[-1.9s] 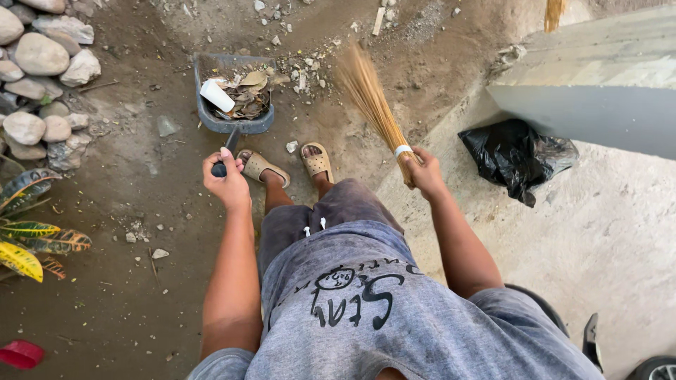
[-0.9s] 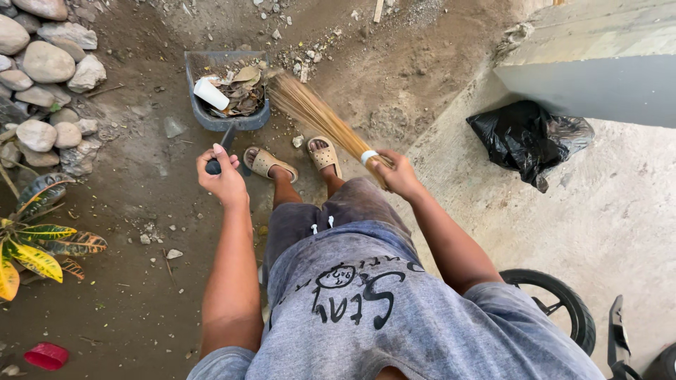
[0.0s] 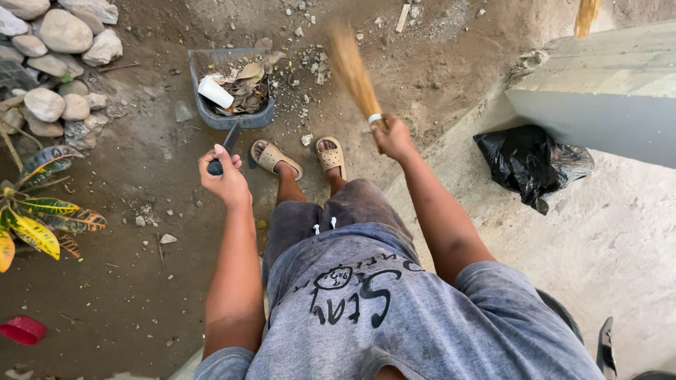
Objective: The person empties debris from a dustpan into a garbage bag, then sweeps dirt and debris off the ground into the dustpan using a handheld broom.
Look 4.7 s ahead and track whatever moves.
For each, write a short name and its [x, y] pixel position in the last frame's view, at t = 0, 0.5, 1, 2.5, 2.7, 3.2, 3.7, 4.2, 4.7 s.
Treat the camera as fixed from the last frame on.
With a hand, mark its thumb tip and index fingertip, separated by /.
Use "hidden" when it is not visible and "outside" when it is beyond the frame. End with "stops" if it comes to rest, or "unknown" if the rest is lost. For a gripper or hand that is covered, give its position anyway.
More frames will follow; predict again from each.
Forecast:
gray long-handled dustpan: [232, 96] [209, 101] [172, 102] [186, 100] [192, 97] [187, 79] [175, 56] [193, 68] [232, 99]
handheld stick broom: [358, 82] [343, 57] [299, 97] [365, 59] [369, 42] [342, 35] [327, 95] [347, 151] [356, 188]
left hand: [218, 147]/[221, 154] [199, 150]/[204, 157] [159, 152]/[167, 160] [178, 151]/[182, 158] [183, 152]/[187, 158] [176, 132]/[181, 140] [143, 104]/[146, 113] [162, 109]/[163, 116] [187, 136]/[187, 141]
right hand: [375, 127]/[382, 116] [357, 118]/[369, 98] [328, 143]/[341, 128] [380, 112]/[385, 106] [367, 83]/[374, 79] [361, 84]/[366, 73] [336, 154]/[343, 143] [350, 209]/[358, 200] [372, 232]/[363, 231]

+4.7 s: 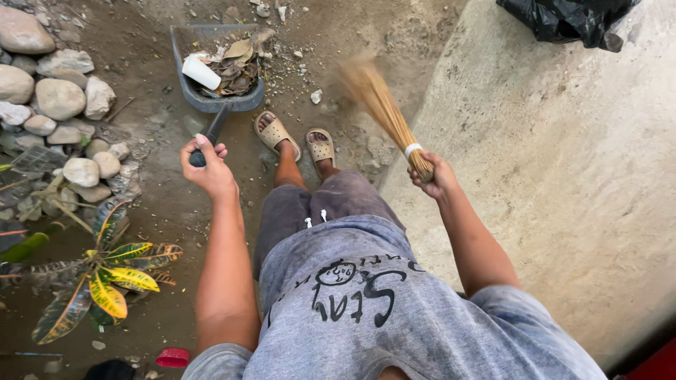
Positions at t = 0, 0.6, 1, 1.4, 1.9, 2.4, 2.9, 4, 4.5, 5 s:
gray long-handled dustpan: [221, 78] [225, 102] [211, 128] [194, 161] [175, 180] [164, 187] [156, 186] [147, 195] [165, 168] [164, 189]
handheld stick broom: [388, 116] [369, 119] [366, 77] [307, 101] [285, 133] [254, 122] [222, 96] [252, 26] [245, 23] [221, 102]
left hand: [200, 137]/[203, 142] [213, 159]/[216, 166] [206, 184]/[210, 190] [189, 206]/[192, 211] [181, 223]/[184, 228] [177, 230]/[180, 235] [174, 234]/[178, 239] [179, 238]/[180, 246] [191, 220]/[194, 226] [191, 232]/[195, 238]
right hand: [424, 154]/[414, 157] [410, 148]/[396, 151] [377, 120]/[375, 113] [338, 152]/[340, 133] [320, 177]/[327, 157] [293, 147]/[294, 125] [264, 120]/[268, 107] [263, 51]/[273, 35] [292, 45]/[293, 21] [268, 124]/[268, 104]

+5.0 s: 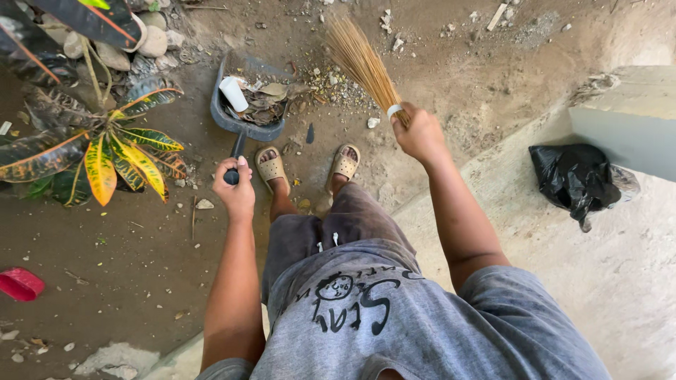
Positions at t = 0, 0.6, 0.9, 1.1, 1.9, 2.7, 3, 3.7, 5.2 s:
gray long-handled dustpan: [250, 103] [214, 118] [210, 129] [208, 134] [206, 159] [221, 165] [223, 163] [226, 169] [227, 162]
handheld stick broom: [370, 74] [330, 84] [306, 51] [282, 77] [226, 127] [282, 112] [333, 147] [368, 170] [353, 173]
left hand: [243, 160]/[241, 168] [209, 174]/[204, 183] [205, 179]/[199, 186] [204, 180]/[197, 188] [206, 212]/[201, 220] [215, 207]/[210, 215] [220, 199]/[214, 206] [225, 204]/[215, 210] [243, 200]/[232, 201]
right hand: [395, 119]/[402, 104] [358, 124]/[368, 111] [314, 78]/[325, 63] [307, 110]/[317, 94] [257, 175]/[258, 156] [308, 151]/[310, 135] [371, 188]/[371, 175] [376, 219]/[380, 207] [378, 214]/[376, 206]

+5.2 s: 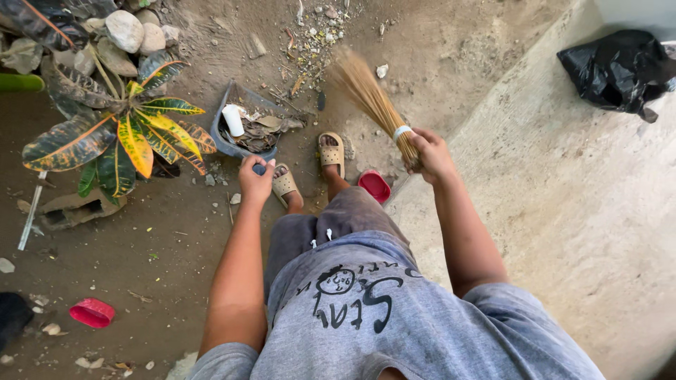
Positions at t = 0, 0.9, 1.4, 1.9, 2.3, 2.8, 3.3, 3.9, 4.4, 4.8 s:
gray long-handled dustpan: [248, 126] [246, 125] [245, 126] [245, 130] [245, 133] [247, 134] [247, 133] [246, 132] [234, 141] [230, 148]
handheld stick broom: [376, 102] [351, 50] [337, 76] [336, 117] [341, 113] [348, 83] [345, 109] [342, 138] [336, 116] [326, 138]
left hand: [272, 162]/[263, 166] [278, 161]/[269, 166] [279, 162]/[269, 166] [277, 168]/[267, 172] [277, 172]/[267, 175] [276, 174]/[265, 177] [276, 173]/[266, 177] [273, 175]/[264, 177] [245, 184]/[235, 188] [248, 185]/[237, 186]
right hand: [413, 136]/[409, 133] [376, 89]/[374, 81] [386, 107]/[384, 100] [379, 140]/[377, 133] [394, 134]/[388, 130] [386, 123]/[380, 118] [385, 130]/[381, 127] [374, 165]/[367, 165] [368, 162]/[363, 154] [362, 186]/[356, 178]

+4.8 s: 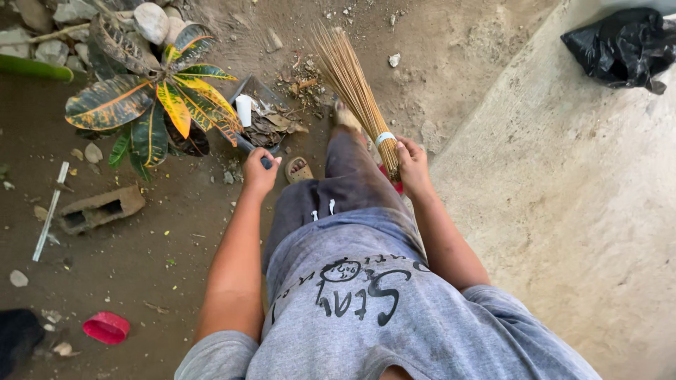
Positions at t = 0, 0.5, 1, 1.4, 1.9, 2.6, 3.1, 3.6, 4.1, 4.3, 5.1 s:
gray long-handled dustpan: [260, 119] [256, 118] [255, 107] [257, 103] [252, 107] [259, 116] [263, 116] [266, 116] [280, 139] [285, 145] [289, 156]
handheld stick broom: [360, 98] [376, 80] [349, 62] [328, 67] [290, 24] [351, 123] [352, 104] [364, 126] [362, 141] [376, 123] [327, 116]
left hand: [279, 159]/[268, 159] [277, 159]/[266, 160] [286, 154]/[277, 153] [290, 150]/[281, 149] [286, 155]/[278, 154] [285, 169]/[276, 166] [288, 167]/[279, 163] [286, 167]/[278, 165] [292, 185]/[285, 185] [301, 190]/[294, 189] [316, 196]/[308, 195]
right hand: [399, 145]/[391, 140] [407, 128]/[402, 122] [366, 119]/[370, 105] [367, 95]/[366, 92] [327, 47]/[323, 46] [371, 151]/[362, 153] [372, 143]/[366, 141] [393, 167]/[388, 161] [407, 178]/[401, 173] [401, 159]/[401, 151] [360, 143]/[359, 131]

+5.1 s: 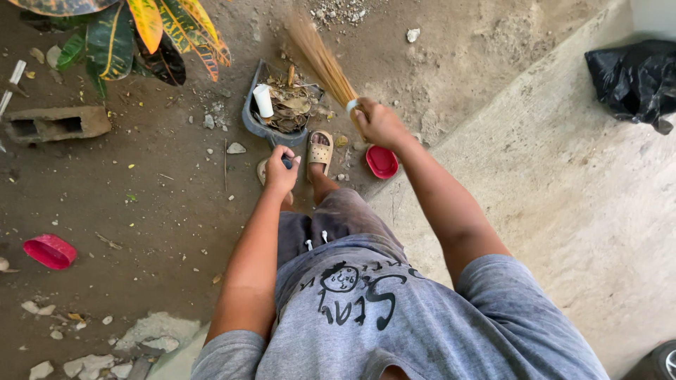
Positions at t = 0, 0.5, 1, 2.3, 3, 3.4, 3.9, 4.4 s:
gray long-handled dustpan: [278, 108] [278, 107] [278, 106] [252, 149] [257, 157] stops
handheld stick broom: [327, 70] [321, 58] [344, 74] [321, 180] [338, 191] [319, 191] [336, 206] [349, 222]
left hand: [299, 158]/[290, 155] [303, 156]/[294, 154] [304, 155]/[295, 152] [262, 194]/[256, 191] [253, 197]/[248, 191] [252, 198]/[250, 189] [256, 199]/[254, 191] [259, 203]/[254, 191]
right hand: [357, 110]/[359, 96] [354, 100]/[356, 89] [394, 114]/[390, 106] [370, 216]/[363, 210] [364, 247]/[360, 238] [352, 242]/[341, 238] [343, 238]/[332, 237] [354, 245]/[345, 243]

